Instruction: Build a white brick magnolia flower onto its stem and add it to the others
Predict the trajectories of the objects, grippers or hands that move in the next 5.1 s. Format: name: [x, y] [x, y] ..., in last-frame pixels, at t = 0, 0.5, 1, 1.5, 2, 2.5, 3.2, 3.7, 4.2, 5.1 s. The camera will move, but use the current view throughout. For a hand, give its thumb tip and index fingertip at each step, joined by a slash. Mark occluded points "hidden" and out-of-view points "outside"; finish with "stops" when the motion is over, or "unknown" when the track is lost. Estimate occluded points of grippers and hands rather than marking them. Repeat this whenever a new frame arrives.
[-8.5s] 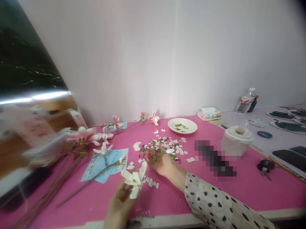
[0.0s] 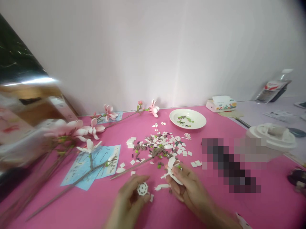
white brick magnolia flower head: [173, 171] [167, 178] [168, 179] [165, 182] [163, 185] [163, 185] [159, 193] [158, 196] [155, 198] [144, 194]
round white brick flower base: [142, 189] [151, 190] [151, 190] [153, 192] [154, 192] [153, 191] [150, 194] [150, 192] hidden hidden
thin white connector rod: [164, 176] [158, 188] [158, 188] hidden hidden hidden hidden hidden hidden hidden
left hand: [148, 193]/[148, 178] [155, 200]/[152, 185] [157, 196]/[154, 180] [160, 199]/[158, 180] [163, 197]/[160, 179] [157, 198]/[155, 179] [159, 198]/[152, 195] [157, 196]/[152, 186] [154, 194]/[156, 190] [147, 187]/[146, 184]
right hand: [171, 165]/[171, 178] [163, 177]/[161, 183] [164, 177]/[162, 184] [161, 180]/[158, 185] [159, 183]/[159, 190] [162, 181]/[162, 184] [160, 192]/[158, 196] [158, 199]/[159, 198] [159, 193]/[161, 197] [164, 185]/[161, 192]

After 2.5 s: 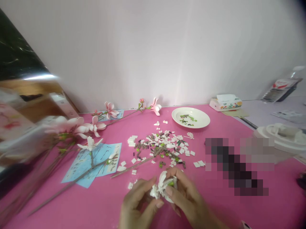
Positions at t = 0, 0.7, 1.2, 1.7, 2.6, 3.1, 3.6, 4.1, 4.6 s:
white brick magnolia flower head: [166, 186] [162, 194] [160, 198] [157, 199] [146, 194] [151, 194] [157, 198] [155, 197] [149, 198]
round white brick flower base: [154, 191] [152, 195] [152, 193] hidden hidden [146, 192] [150, 202] [146, 198] [141, 197]
left hand: [159, 199]/[157, 180] [161, 200]/[154, 196] [159, 198]/[153, 187] [156, 195]/[158, 190] [149, 188]/[148, 184] [152, 190]/[149, 183] [164, 199]/[158, 199] [162, 196]/[155, 195] [150, 196]/[145, 192]
right hand: [164, 182]/[164, 185] [162, 193]/[160, 197] [160, 200]/[161, 199] [161, 194]/[164, 198] [166, 186]/[163, 193] [163, 195]/[158, 194] [162, 202]/[161, 207] [160, 196]/[164, 207] [166, 187]/[168, 199]

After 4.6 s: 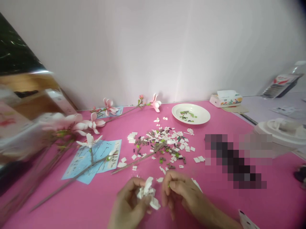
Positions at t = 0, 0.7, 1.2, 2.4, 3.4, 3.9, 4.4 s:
white brick magnolia flower head: [150, 193] [159, 200] [156, 201] hidden hidden hidden hidden
round white brick flower base: [142, 193] [151, 204] [147, 198] [152, 183] [145, 184] [149, 189] [148, 187]
thin white connector rod: hidden hidden [160, 197] [163, 175] [161, 180] [157, 190] [167, 177]
left hand: [151, 191]/[145, 188] [163, 210]/[157, 201] [161, 196]/[153, 194] [156, 180]/[160, 184] [153, 183]/[151, 180] [157, 199]/[151, 185] [147, 182]/[152, 186]

